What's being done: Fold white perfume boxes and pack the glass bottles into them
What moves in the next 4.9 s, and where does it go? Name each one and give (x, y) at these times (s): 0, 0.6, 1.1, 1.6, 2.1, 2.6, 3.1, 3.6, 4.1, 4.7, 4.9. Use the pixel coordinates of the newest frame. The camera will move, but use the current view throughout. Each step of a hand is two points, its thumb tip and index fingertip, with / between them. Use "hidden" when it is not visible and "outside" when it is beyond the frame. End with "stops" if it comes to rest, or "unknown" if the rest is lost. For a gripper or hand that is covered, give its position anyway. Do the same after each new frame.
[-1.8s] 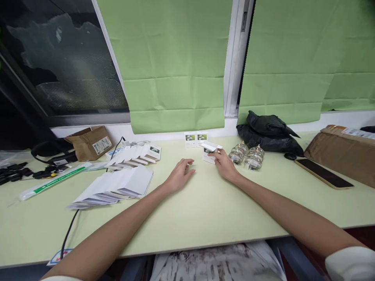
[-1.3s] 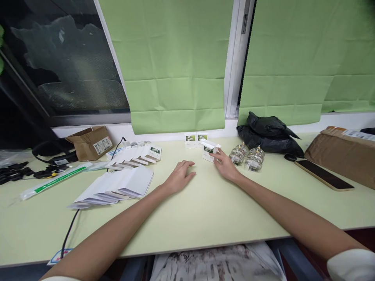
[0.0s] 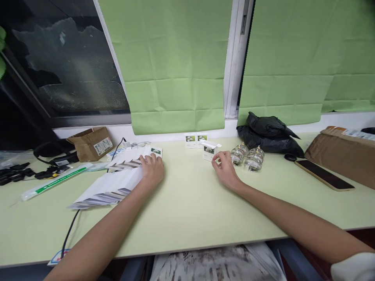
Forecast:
white perfume box with green picture: (155, 154) (177, 156) (194, 164) (194, 165) (194, 165) (194, 169) (194, 169) (196, 169) (195, 166) stops
left hand: (161, 165)/(159, 160) (175, 168)/(181, 164) (181, 173)/(191, 165) (185, 174)/(195, 165) (186, 175)/(196, 165) (190, 179)/(196, 168) (187, 176)/(198, 168) (193, 179)/(199, 167) (194, 181)/(198, 167) (195, 178)/(199, 167) (195, 177)/(199, 168)
right hand: (214, 161)/(213, 160) (209, 167)/(205, 168) (207, 171)/(203, 165) (207, 172)/(200, 166) (205, 172)/(199, 160) (204, 177)/(198, 170) (205, 175)/(201, 171) (206, 175)/(202, 168) (204, 175)/(202, 172) (204, 173)/(198, 170) (203, 174)/(198, 168)

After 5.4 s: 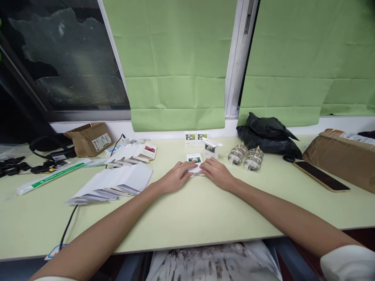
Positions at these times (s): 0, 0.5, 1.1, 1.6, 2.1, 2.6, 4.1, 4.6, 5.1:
white perfume box with green picture: (195, 163) (195, 164) (195, 165) (195, 164) (197, 168) (199, 168) stops
left hand: (192, 173)/(198, 166) (193, 169)/(188, 156) (194, 171)/(189, 154) (191, 167)/(188, 156) (185, 162)/(192, 156) (189, 163)/(193, 163) (188, 158)/(194, 163) (193, 168)/(195, 169) (196, 169)/(196, 173)
right hand: (201, 172)/(200, 171) (201, 171)/(200, 158) (204, 168)/(203, 151) (209, 160)/(207, 161) (204, 166)/(204, 169) (209, 160)/(205, 163) (208, 163)/(204, 164) (205, 167)/(201, 167) (202, 170)/(203, 174)

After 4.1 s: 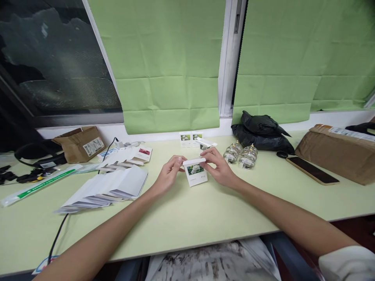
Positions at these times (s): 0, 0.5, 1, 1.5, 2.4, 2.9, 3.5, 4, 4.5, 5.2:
white perfume box with green picture: (196, 171) (195, 170) (195, 170) (194, 171) (194, 169) (173, 155) (177, 154) stops
round glass perfume bottle: (231, 153) (231, 153) (231, 153) (231, 153) (231, 153) (231, 153) (230, 155) (229, 155) (226, 141) (197, 178)
left hand: (182, 160)/(189, 164) (188, 169)/(190, 170) (191, 170)/(192, 174) (187, 167)/(193, 165) (191, 174)/(189, 166) (172, 159)/(169, 154) (173, 162)/(168, 151) (172, 164)/(164, 150) (165, 153)/(161, 147) (200, 179)/(199, 173)
right hand: (203, 163)/(199, 164) (200, 168)/(196, 167) (197, 171)/(198, 174) (201, 165)/(202, 171) (208, 159)/(203, 156) (205, 162)/(205, 166) (231, 147)/(234, 147) (231, 149)/(234, 150) (232, 138)/(233, 137) (198, 170)/(198, 171)

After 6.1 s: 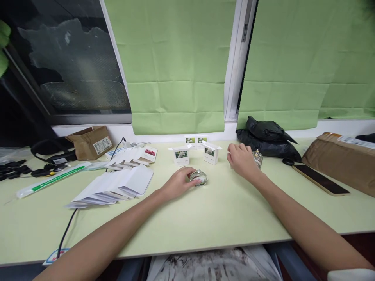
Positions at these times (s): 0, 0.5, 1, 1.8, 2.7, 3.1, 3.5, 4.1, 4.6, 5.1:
right hand: (230, 153)/(230, 152) (238, 164)/(235, 159) (237, 162)/(234, 158) (206, 171)/(200, 173) (205, 174)/(203, 176) (206, 173)/(203, 177) (206, 173)/(203, 177) (205, 173)/(203, 176) (203, 174)/(204, 173) (203, 174)/(203, 173)

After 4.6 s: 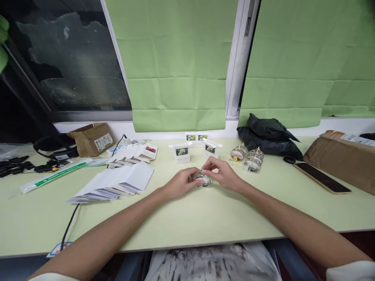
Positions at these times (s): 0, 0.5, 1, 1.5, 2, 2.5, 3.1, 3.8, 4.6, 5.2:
small metallic bottle cap: hidden hidden hidden hidden hidden (212, 168) (207, 162) (203, 169) stops
left hand: (205, 181)/(202, 179) (204, 182)/(201, 180) (204, 182)/(202, 178) (202, 183)/(198, 181) (199, 179)/(194, 179) (200, 179)/(194, 179) (204, 182)/(199, 181) (203, 183)/(202, 179) (203, 183)/(200, 180) (203, 183)/(199, 181)
right hand: (203, 172)/(204, 171) (202, 171)/(202, 170) (204, 170)/(200, 171) (203, 171)/(204, 170) (228, 160)/(229, 157) (213, 170)/(210, 169) (208, 165)/(206, 159) (204, 172)/(202, 168) stops

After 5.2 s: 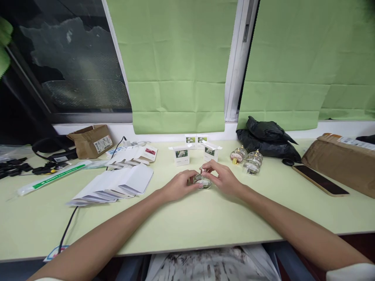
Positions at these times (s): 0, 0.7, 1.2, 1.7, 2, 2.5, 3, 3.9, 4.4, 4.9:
round glass perfume bottle: (202, 181) (203, 181) (193, 170) stops
round glass perfume bottle: (253, 163) (253, 163) (251, 165) (250, 166) (243, 164) (216, 168) (204, 184) stops
small metallic bottle cap: (203, 171) (204, 171) (193, 162) stops
left hand: (203, 185)/(199, 183) (204, 185)/(201, 182) (192, 172)/(191, 168) (191, 170)/(190, 162) (191, 170)/(190, 161) (197, 176)/(196, 167) (205, 187)/(201, 185) (204, 187)/(195, 187) stops
right hand: (204, 174)/(203, 171) (204, 175)/(202, 173) (233, 148)/(235, 148) (248, 157)/(250, 155) (247, 156)/(245, 154) (217, 163)/(215, 166) (202, 180)/(200, 180) (223, 159)/(224, 162) (250, 174)/(249, 175) unknown

